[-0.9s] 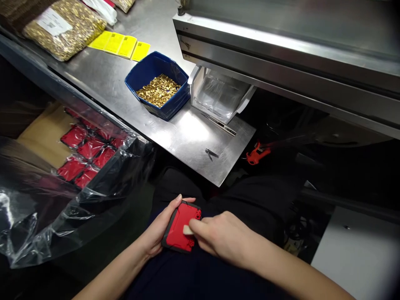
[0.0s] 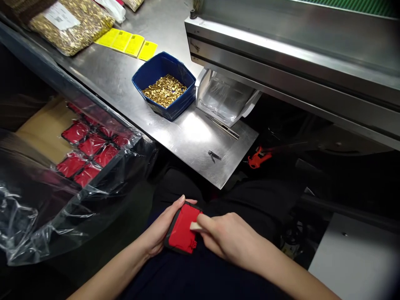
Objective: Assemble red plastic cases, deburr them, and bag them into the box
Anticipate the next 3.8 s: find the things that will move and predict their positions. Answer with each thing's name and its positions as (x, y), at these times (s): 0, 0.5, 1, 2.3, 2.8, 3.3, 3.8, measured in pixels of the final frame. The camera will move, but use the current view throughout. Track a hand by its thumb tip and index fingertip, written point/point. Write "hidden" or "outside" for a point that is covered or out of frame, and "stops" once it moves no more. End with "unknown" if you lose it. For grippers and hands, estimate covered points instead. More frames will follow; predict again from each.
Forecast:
red plastic case with black rim: (182, 228) (182, 227) (181, 226) (181, 225) (180, 222) (177, 222) (176, 222)
beige half-round scraper: (196, 227) (195, 219) (192, 222) (196, 219) (187, 223) (191, 222) (181, 210)
left hand: (187, 197)/(197, 204) (185, 194)/(196, 203) (184, 194)/(195, 204) (183, 192)/(195, 204) (182, 192)/(195, 205) (179, 192)/(191, 206) (180, 190)/(187, 208)
right hand: (201, 238)/(202, 239) (200, 233)/(202, 234) (202, 233)/(202, 234) (202, 230)/(199, 231) (197, 228)/(197, 229) (191, 226)/(195, 227) (185, 214)/(188, 212)

